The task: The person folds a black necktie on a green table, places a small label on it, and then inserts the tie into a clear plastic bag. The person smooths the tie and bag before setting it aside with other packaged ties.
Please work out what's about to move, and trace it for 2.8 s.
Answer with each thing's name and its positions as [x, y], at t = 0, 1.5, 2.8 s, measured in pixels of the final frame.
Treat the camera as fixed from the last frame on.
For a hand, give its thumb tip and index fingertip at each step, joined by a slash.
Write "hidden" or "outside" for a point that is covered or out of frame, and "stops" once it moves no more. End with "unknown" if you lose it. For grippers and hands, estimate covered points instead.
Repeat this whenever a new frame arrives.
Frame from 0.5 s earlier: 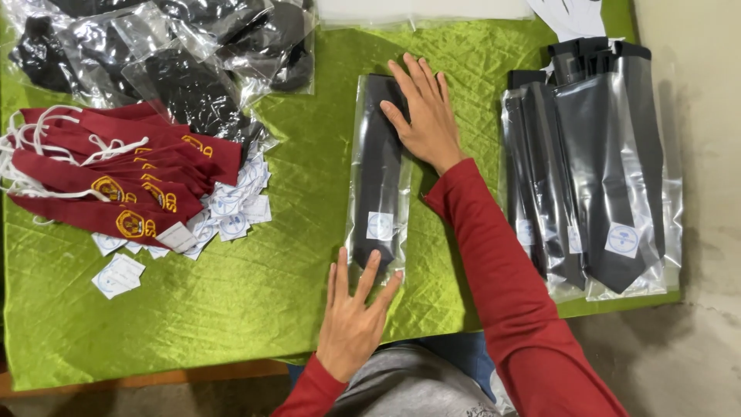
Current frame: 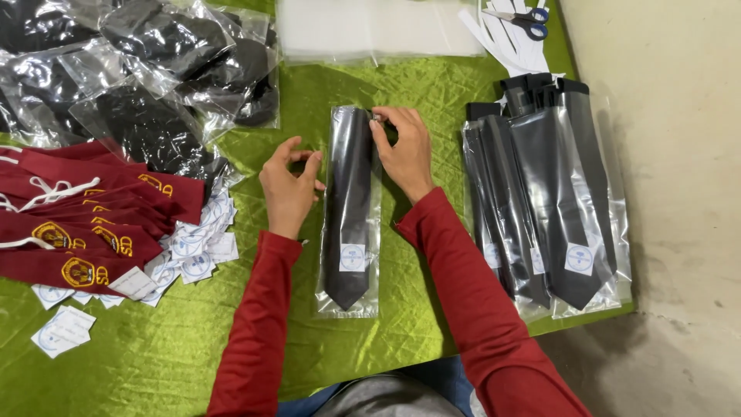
black necktie in clear plastic bag: [350, 208] [600, 164] hidden
left hand: [315, 155]/[297, 137] [330, 129]/[322, 106] [328, 137]/[320, 114]
right hand: [371, 121]/[371, 109] [586, 147]/[594, 116] [491, 163]/[496, 118]

